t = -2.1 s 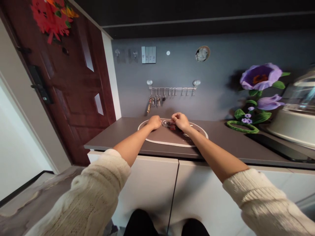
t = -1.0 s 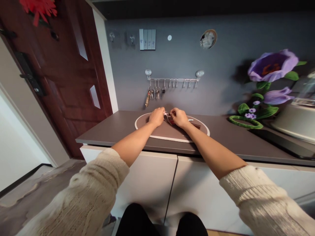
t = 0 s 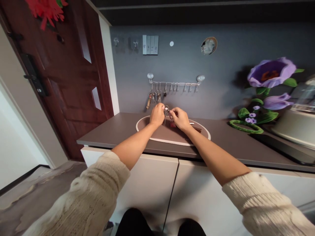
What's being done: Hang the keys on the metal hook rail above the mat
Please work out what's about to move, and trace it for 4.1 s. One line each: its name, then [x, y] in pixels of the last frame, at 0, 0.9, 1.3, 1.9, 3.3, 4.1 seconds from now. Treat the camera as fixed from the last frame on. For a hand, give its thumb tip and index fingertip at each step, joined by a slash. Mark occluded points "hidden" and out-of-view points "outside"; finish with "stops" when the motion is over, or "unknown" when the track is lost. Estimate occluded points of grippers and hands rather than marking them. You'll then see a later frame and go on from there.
keys with pink loop strap: [167, 113] [169, 115] [172, 115] [176, 101] [172, 99] [171, 100]
left hand: [163, 107]/[165, 108] [165, 108]/[167, 109] [166, 109]/[167, 111] [167, 113]/[167, 117] stops
right hand: [171, 111]/[170, 114] [171, 110]/[171, 112] [175, 109]/[174, 111] [179, 95]/[177, 97] [174, 93]/[171, 94] [174, 99]/[174, 98]

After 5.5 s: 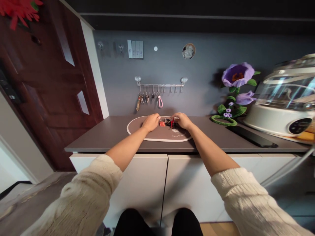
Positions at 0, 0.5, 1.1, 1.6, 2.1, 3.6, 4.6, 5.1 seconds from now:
key with red cord loop: [173, 123] [172, 122] [170, 116] [170, 112] [169, 112] [164, 115] [165, 109] [166, 103]
left hand: [159, 117]/[160, 120] [160, 118]/[160, 121] [164, 119]/[165, 120] [166, 120]/[167, 120] [165, 118]/[165, 120] [157, 111]/[159, 113] [162, 115]/[162, 116] [159, 113]/[159, 115]
right hand: [176, 120]/[171, 119] [174, 117]/[171, 118] [172, 112]/[171, 112] [171, 108]/[171, 109] [171, 107]/[171, 109] [168, 117]/[167, 116] [167, 102]/[167, 103] [168, 95]/[167, 95]

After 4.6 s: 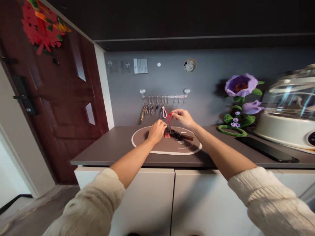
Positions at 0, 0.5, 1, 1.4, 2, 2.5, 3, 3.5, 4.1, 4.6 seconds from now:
key with red cord loop: [169, 120] [170, 114] [168, 109] [166, 105] [166, 107] stops
left hand: [166, 126]/[166, 127] [163, 124]/[163, 126] [162, 125]/[163, 127] [162, 124]/[162, 127] [161, 124]/[161, 126] [160, 124]/[161, 127] [162, 125]/[162, 127] [165, 126]/[165, 129] [168, 132]/[168, 133] [168, 132]/[168, 135]
right hand: [171, 113]/[171, 114] [171, 106]/[171, 106] [170, 102]/[169, 102] [168, 99]/[167, 98] [168, 101]/[166, 101] [167, 103]/[165, 100] [168, 106]/[166, 101] [172, 116]/[170, 112] [177, 135]/[179, 135] [180, 131]/[179, 133]

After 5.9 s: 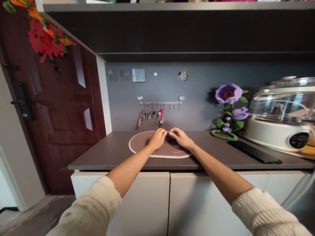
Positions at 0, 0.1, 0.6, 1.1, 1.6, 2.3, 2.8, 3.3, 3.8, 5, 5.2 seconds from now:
small black-headed key: [168, 136] [168, 137] [168, 135] [166, 119] [164, 114] stops
keys with brown leather strap: [177, 140] [177, 140] [177, 140] [177, 140] [177, 140] [177, 140] [177, 140] [177, 140] [173, 139] [170, 138] [169, 137]
left hand: [165, 133]/[167, 135] [165, 132]/[167, 135] [163, 130]/[164, 132] [160, 130]/[161, 133] [160, 130]/[161, 133] [159, 130]/[161, 132] [160, 130]/[161, 133] [162, 133]/[163, 134] [162, 135]/[163, 136] [167, 138]/[165, 139] [167, 137]/[166, 138]
right hand: [170, 133]/[171, 134] [170, 133]/[171, 135] [169, 130]/[169, 132] [167, 116]/[169, 117] [166, 109]/[166, 110] [167, 110]/[166, 110] [168, 112]/[167, 113] [169, 120]/[170, 122] [170, 136]/[170, 138] [170, 132]/[170, 133] [169, 131]/[170, 132]

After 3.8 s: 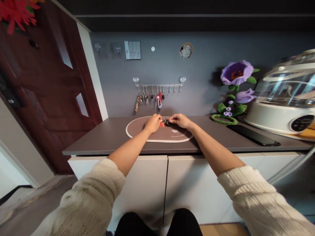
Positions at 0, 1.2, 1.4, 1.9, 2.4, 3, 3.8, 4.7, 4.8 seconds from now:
keys with brown leather strap: [172, 124] [170, 122] [169, 122] [167, 121] [167, 121] [166, 121] [167, 121] [172, 103] [172, 101]
left hand: [161, 120]/[162, 121] [166, 123]/[165, 124] [167, 122]/[165, 122] [164, 119]/[164, 119] [162, 114]/[163, 114] [161, 113]/[162, 114] [163, 115]/[164, 116] [160, 115]/[161, 117] [160, 115]/[161, 117]
right hand: [169, 121]/[170, 122] [169, 116]/[170, 118] [168, 115]/[169, 117] [167, 114]/[169, 115] [169, 113]/[171, 114] [167, 113]/[167, 112] [168, 111]/[169, 113] [174, 91]/[174, 91] [173, 90]/[173, 90]

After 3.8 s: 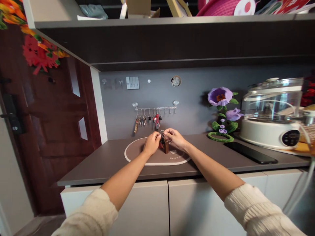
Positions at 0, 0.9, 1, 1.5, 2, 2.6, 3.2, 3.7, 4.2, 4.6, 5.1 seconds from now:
keys with brown leather strap: [164, 142] [168, 123] [167, 122] [167, 122] [167, 123] [166, 123] stops
right hand: [164, 133]/[165, 134] [168, 113]/[168, 113] [168, 112]/[168, 112] [167, 112]/[167, 112] [166, 114]/[166, 116] [170, 117]/[169, 118] [166, 134]/[165, 135] [164, 139]/[161, 139] [166, 138]/[166, 139] [168, 135]/[168, 136] [169, 131]/[170, 133]

